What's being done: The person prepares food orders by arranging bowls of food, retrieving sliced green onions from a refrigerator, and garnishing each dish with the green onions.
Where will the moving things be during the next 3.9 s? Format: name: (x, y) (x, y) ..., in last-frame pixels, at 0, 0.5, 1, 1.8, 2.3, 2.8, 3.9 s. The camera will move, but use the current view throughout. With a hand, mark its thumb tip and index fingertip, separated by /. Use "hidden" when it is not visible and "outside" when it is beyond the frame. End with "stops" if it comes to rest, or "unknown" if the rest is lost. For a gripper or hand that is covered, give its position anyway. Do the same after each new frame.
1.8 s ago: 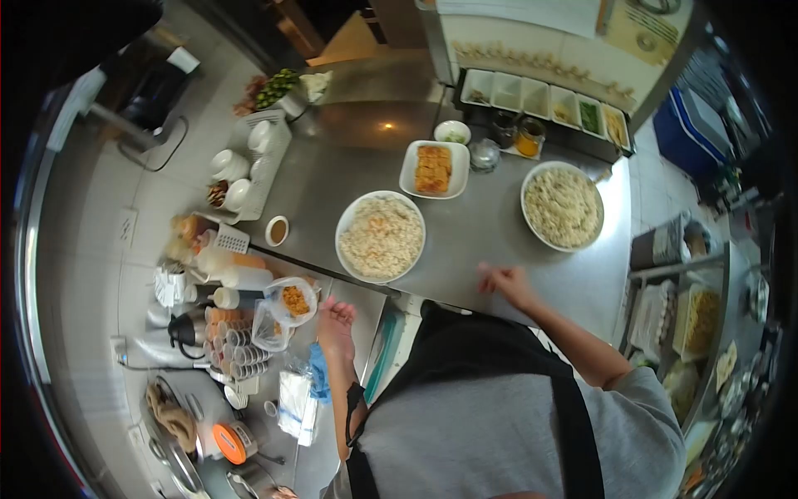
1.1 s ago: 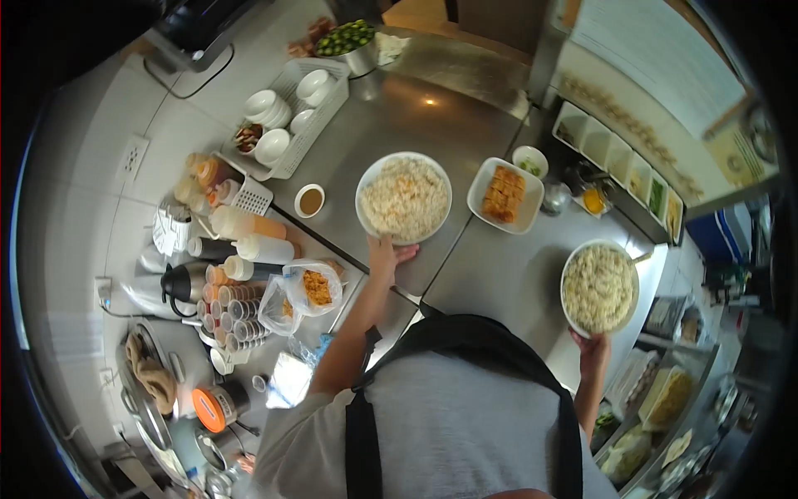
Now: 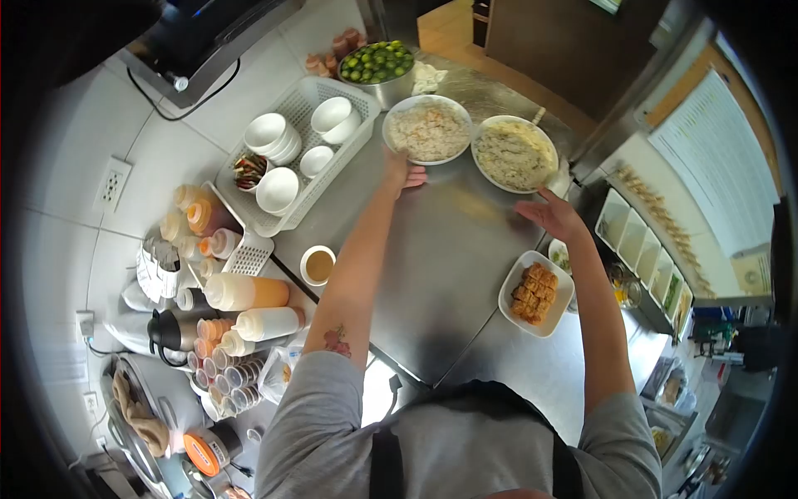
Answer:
square white dish of fried pieces: (536, 293) (536, 294) (467, 239) (459, 202) stops
white paper order ticket: hidden hidden hidden (442, 301) (430, 328) stops
left hand: (407, 145)/(402, 149) (452, 326)/(458, 314) (251, 310)/(241, 259) (437, 323)/(434, 287) (432, 346)/(422, 324) (431, 342)/(418, 311) (433, 348)/(427, 316)
right hand: (539, 192)/(529, 191) (551, 327)/(550, 314) (489, 263)/(484, 255) (502, 317)/(501, 314) (454, 329)/(456, 327) (425, 329)/(425, 326) (446, 331)/(447, 329)

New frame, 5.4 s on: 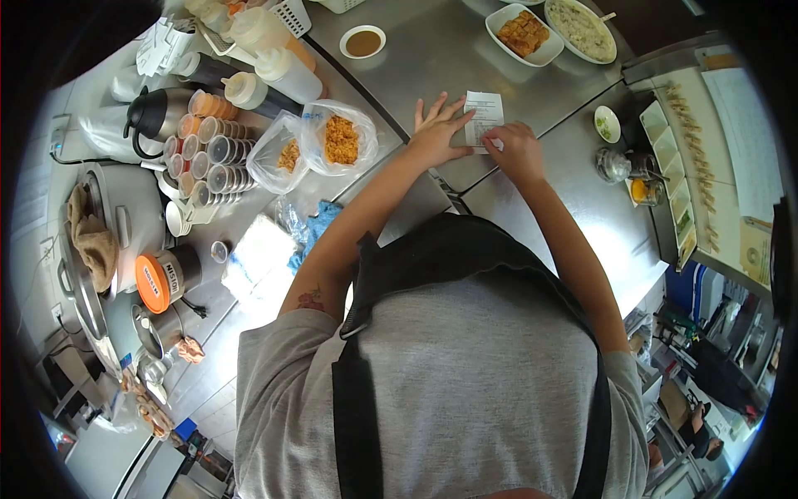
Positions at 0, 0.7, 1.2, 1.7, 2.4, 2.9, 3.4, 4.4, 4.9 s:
white paper order ticket: (485, 121) (476, 105) hidden hidden hidden hidden hidden hidden hidden
blue cloth: (315, 230) (315, 230) (315, 230) (315, 230) (381, 228) (360, 321) (332, 256) stops
small white cup of brown sauce: (363, 42) (363, 42) (363, 42) (363, 42) (363, 42) (363, 42) (363, 42) (378, 16) (389, 12)
small white saucer: hidden hidden hidden hidden hidden hidden hidden (181, 216) (170, 233)
left hand: (471, 155)/(473, 113) (479, 115)/(472, 83) unknown
right hand: (489, 141)/(492, 140) (547, 161)/(557, 146) (554, 171)/(564, 160) (555, 171)/(564, 160) (421, 197)/(401, 178) (384, 358)/(358, 360) (382, 157)/(375, 119) (367, 35)/outside (543, 56)/(545, 45)

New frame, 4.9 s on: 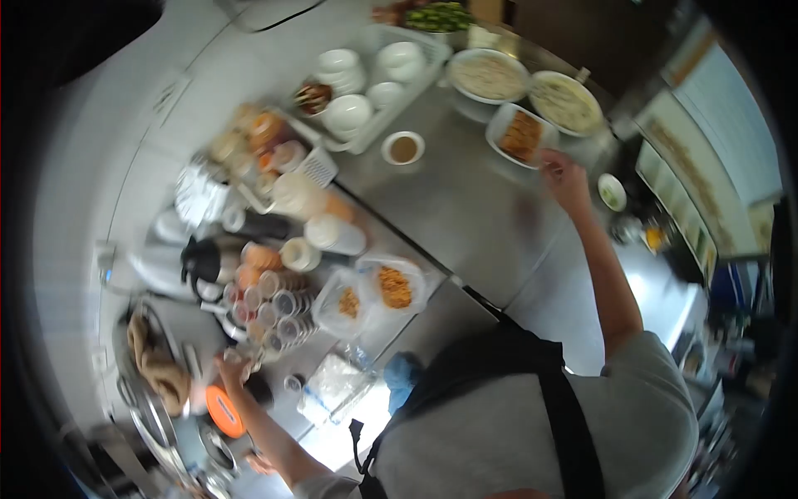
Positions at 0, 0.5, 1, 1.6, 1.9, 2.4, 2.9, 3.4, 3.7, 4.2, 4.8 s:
small white saucer: (236, 362) (361, 282) (397, 182) (387, 184) stops
small white saucer: (236, 364) (354, 285) (394, 186) (432, 213) (426, 209) stops
left hand: (250, 358)/(222, 346) (382, 298)/(355, 251) (400, 205)/(385, 164) (447, 239)/(441, 196) (439, 235)/(422, 189) (413, 328)/(400, 305) (405, 317)/(402, 293) (420, 310)/(425, 292) (455, 296)/(464, 280) (468, 290)/(476, 275) (445, 292)/(448, 278)
right hand: (544, 165)/(543, 151) (605, 198)/(604, 188) (605, 192)/(603, 187) (619, 189)/(615, 186) (560, 165)/(550, 161) (385, 183)/(380, 179) (384, 182)/(381, 180) (481, 167)/(479, 160) (613, 191)/(608, 186) (619, 198)/(616, 195) (626, 180)/(625, 174)

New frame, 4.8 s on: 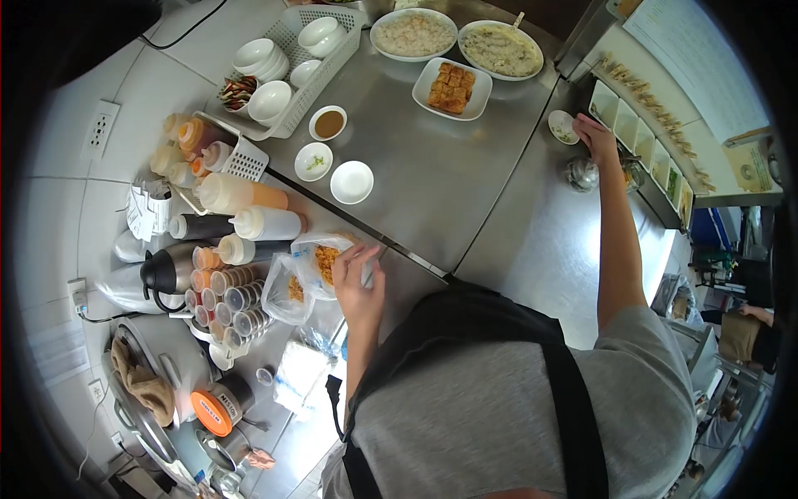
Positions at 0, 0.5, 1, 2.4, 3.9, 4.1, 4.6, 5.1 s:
white plastic rice paddle: hidden hidden hidden hidden outside (185, 487) (190, 486) (215, 440)
left hand: (376, 265)/(375, 250) (353, 302)/(348, 287) (344, 347)/(337, 336) outside outside outside outside outside
right hand: (578, 121)/(577, 115) (353, 167)/(347, 160) (345, 173)/(339, 173) outside outside (185, 486)/(178, 476) outside (150, 474)/(143, 466)

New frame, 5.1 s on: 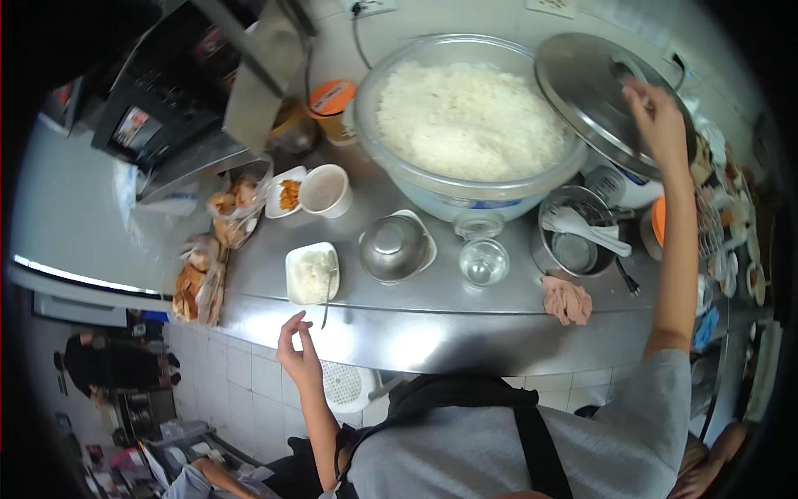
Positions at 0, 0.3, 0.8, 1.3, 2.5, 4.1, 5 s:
large steel rice cooker lid: (611, 100) (616, 96) (478, 103) (472, 86) (490, 98) hidden hidden
left hand: (303, 324)/(302, 316) (287, 405)/(281, 398) (287, 373)/(285, 364) (295, 418)/(291, 411) (93, 320)/(89, 315) unknown
right hand: (628, 94)/(631, 83) (627, 54)/(620, 42) (480, 52)/(458, 41) (475, 54)/(445, 44) (512, 56)/(497, 39) (29, 217)/(30, 204) unknown

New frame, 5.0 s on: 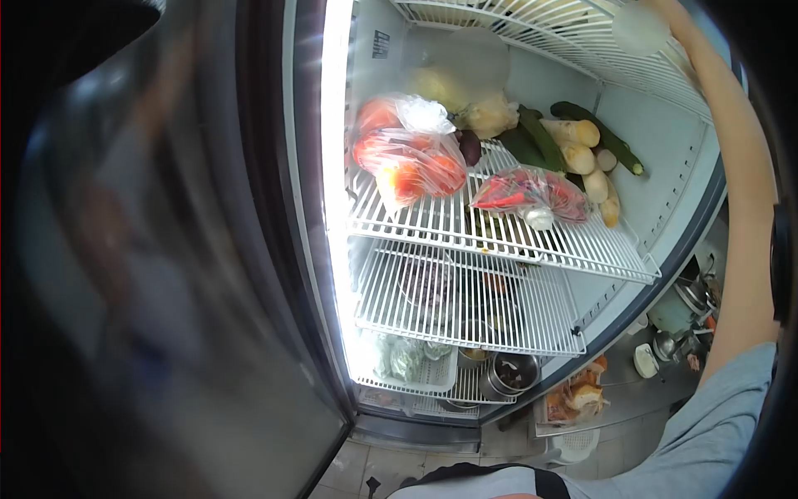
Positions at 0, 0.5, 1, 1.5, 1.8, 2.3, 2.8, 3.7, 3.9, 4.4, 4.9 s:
translucent tub of sliced green onions: (641, 30) (727, 282) (682, 452) (702, 474) (718, 430) (732, 394) (749, 391) (755, 385) hidden hidden (751, 389)
round mustard-yellow lid: hidden hidden (686, 446) (707, 470) (723, 425) (742, 386) hidden hidden hidden hidden (747, 395)

